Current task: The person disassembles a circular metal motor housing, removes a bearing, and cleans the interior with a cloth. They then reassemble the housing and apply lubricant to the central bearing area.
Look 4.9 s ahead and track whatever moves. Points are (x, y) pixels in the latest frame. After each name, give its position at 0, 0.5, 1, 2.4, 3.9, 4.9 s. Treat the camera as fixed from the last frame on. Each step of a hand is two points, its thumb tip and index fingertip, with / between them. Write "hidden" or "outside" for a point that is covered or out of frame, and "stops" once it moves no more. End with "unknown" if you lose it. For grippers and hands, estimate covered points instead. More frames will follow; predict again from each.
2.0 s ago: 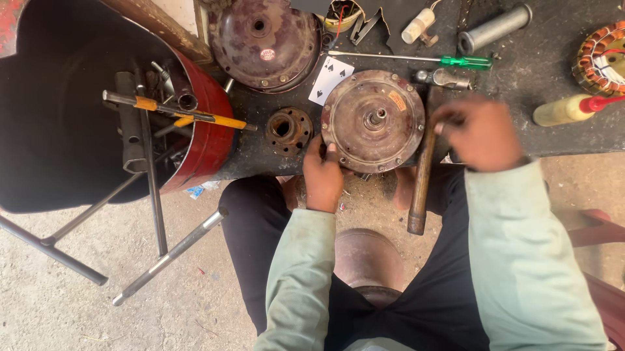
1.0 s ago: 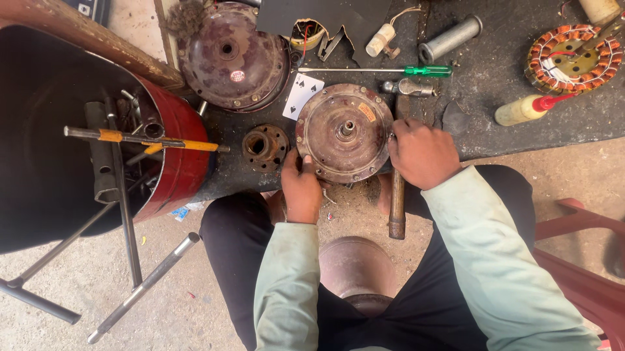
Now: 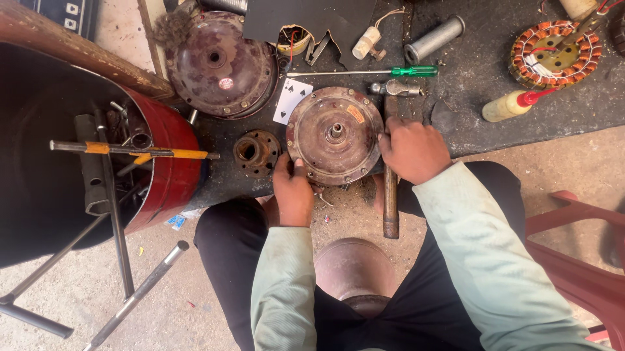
round motor housing with shaft and orange label: (335, 136) (335, 136) (336, 135) (333, 136) (332, 137) (379, 74)
left hand: (299, 158)/(301, 149) (298, 158)/(299, 147) (299, 157)/(297, 146) (309, 154)/(302, 149) (299, 158)/(298, 153) (324, 93)/(314, 65)
right hand: (384, 136)/(393, 131) (382, 140)/(394, 142) (380, 141)/(393, 144) (340, 132)/(329, 122) (371, 125)/(382, 112) (433, 79)/(429, 65)

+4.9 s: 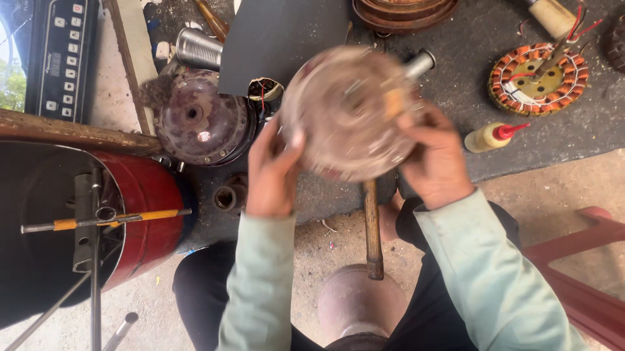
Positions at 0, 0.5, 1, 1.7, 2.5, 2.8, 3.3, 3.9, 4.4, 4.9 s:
round motor housing with shaft and orange label: (352, 113) outside outside hidden hidden hidden hidden hidden hidden hidden
rusty motor cover with bearing: (402, 10) outside outside (329, 115) (318, 209) (319, 209) (317, 177) (321, 170) (325, 166) (322, 170)
rusty metal ring: hidden outside outside (330, 116) (315, 212) (317, 211) (317, 177) (317, 173) (299, 171) (402, 91)
left hand: (298, 137)/(290, 108) outside/(358, 1) outside (307, 147)/(286, 118) (292, 240)/(268, 205) (296, 231)/(272, 199) (294, 185)/(275, 181) (299, 201)/(297, 197) (298, 200)/(298, 195) (305, 194)/(299, 189)
right hand: (405, 116)/(403, 99) outside outside (431, 12)/(439, 2) (368, 138)/(350, 134) (367, 145)/(351, 138) (340, 147)/(340, 133) (316, 216)/(307, 192) (304, 200)/(308, 178) (461, 65)/(438, 78)

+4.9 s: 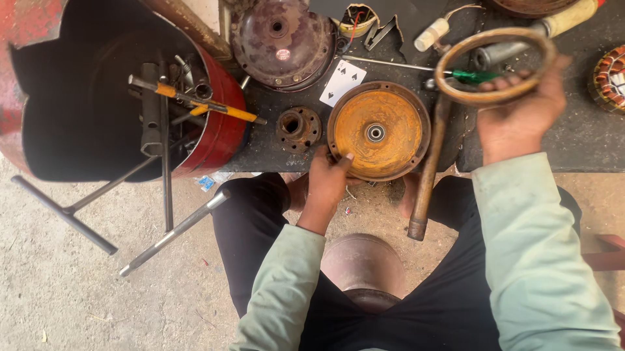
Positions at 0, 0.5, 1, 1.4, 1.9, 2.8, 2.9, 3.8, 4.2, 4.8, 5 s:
rusty motor cover with bearing: (378, 132) (382, 107) (389, 130) (381, 128) (373, 143) (373, 140) (373, 140) (365, 139) (376, 144) stops
rusty metal ring: (494, 66) (464, 58) stops
large dark sandpaper sheet: (389, 12) (389, 12) (389, 12) (389, 12) (389, 12) (389, 12) (389, 12) outside (342, 60) (333, 52) (338, 13)
small sandpaper piece: hidden hidden hidden hidden hidden hidden hidden hidden hidden (429, 82) (486, 62)
left hand: (350, 153)/(343, 147) (334, 147)/(336, 121) (368, 166)/(373, 159) (335, 150)/(329, 142) (341, 155)/(326, 140) (332, 150)/(316, 129) (334, 146)/(319, 130) (341, 138)/(326, 126) (374, 108)/(381, 112) (366, 87)/(373, 82) (372, 40)/(375, 32)
right hand: (567, 52)/(533, 62) (460, 83)/(461, 68) (425, 123)/(426, 101) (420, 112)/(422, 87) (422, 85)/(422, 77) (414, 97)/(417, 89) (414, 90)/(422, 87) (401, 30)/(408, 19) (411, 128)/(403, 119) (459, 84)/(456, 89) (534, 75)/(529, 76)

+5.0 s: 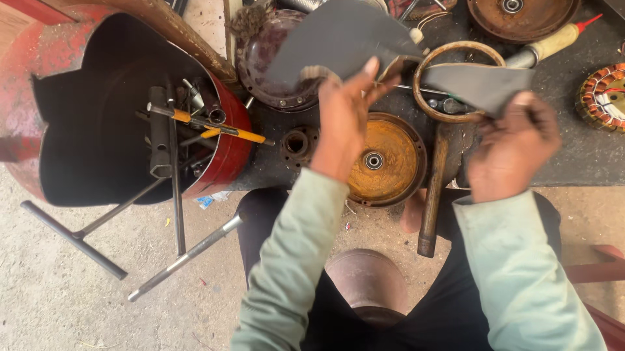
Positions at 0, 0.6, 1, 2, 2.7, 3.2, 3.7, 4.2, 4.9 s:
large dark sandpaper sheet: (342, 41) (362, 54) (374, 62) stops
small sandpaper piece: (480, 84) (536, 85) (419, 124) (438, 133) hidden hidden hidden hidden hidden
triangular sandpaper scrap: hidden hidden hidden (355, 31) (352, 64) stops
left hand: (373, 65)/(375, 57) outside (402, 139)/(376, 127) (374, 29)/outside (337, 160)/(327, 144) (339, 155)/(332, 138) stops
right hand: (527, 96)/(522, 97) (593, 103)/(595, 97) (443, 126)/(455, 116) (442, 130)/(446, 104) (373, 138)/(366, 128) (371, 152)/(362, 136) (373, 160)/(358, 154) (376, 149)/(369, 142) (400, 181)/(383, 178)

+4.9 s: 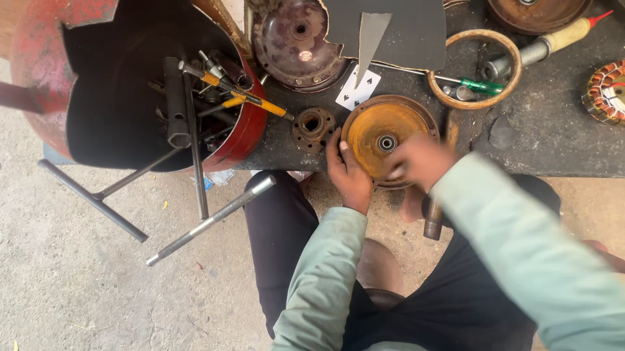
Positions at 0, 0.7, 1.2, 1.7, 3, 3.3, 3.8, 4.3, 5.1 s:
rusty motor cover with bearing: (390, 141) (391, 141) (399, 139) (392, 137) (389, 134) (394, 133) (393, 132) (393, 132) (432, 162)
left hand: (343, 141)/(339, 128) (358, 148)/(344, 126) (364, 147)/(355, 123) (363, 145)/(351, 122) (353, 137)/(337, 119) (346, 132)/(338, 117) (345, 131)/(339, 117) (341, 128)/(341, 116) (405, 214)/(399, 194)
right hand: (405, 170)/(389, 166) (405, 167)/(393, 154) (419, 197)/(410, 181) (417, 182)/(412, 173) (398, 130)/(389, 113) (384, 133)/(378, 112) (375, 149)/(362, 138) (373, 162)/(363, 152) (524, 125)/(539, 114)

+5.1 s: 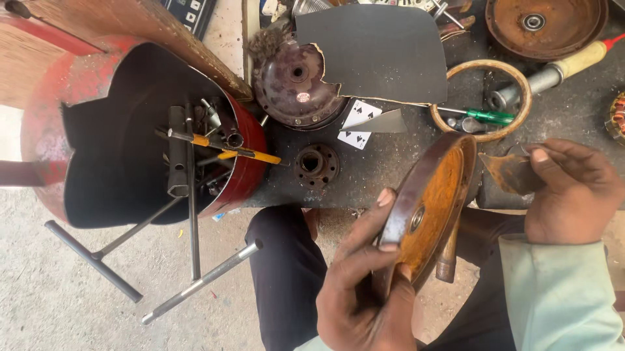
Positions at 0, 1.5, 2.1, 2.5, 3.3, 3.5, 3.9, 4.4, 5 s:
rusty motor cover with bearing: (428, 214) (385, 175) (388, 175) (391, 172) (414, 166) (413, 170) (404, 179) (394, 172) (388, 172)
small sandpaper piece: (510, 172) (398, 178) (368, 153) hidden hidden hidden (507, 149) stops
left hand: (405, 265)/(395, 248) (346, 183)/(332, 169) (338, 181)/(336, 167) (339, 176)/(338, 164) (348, 175)/(343, 165) (343, 177)/(348, 180) (344, 188)/(351, 182) (349, 172)/(340, 167) (347, 177)/(340, 173)
right hand: (538, 154)/(554, 143) (397, 192)/(398, 176) (369, 175)/(361, 161) (446, 186)/(434, 170) (464, 147)/(474, 143) (475, 151)/(485, 158) (456, 174)/(455, 164) (440, 161)/(443, 146) (432, 160)/(434, 145)

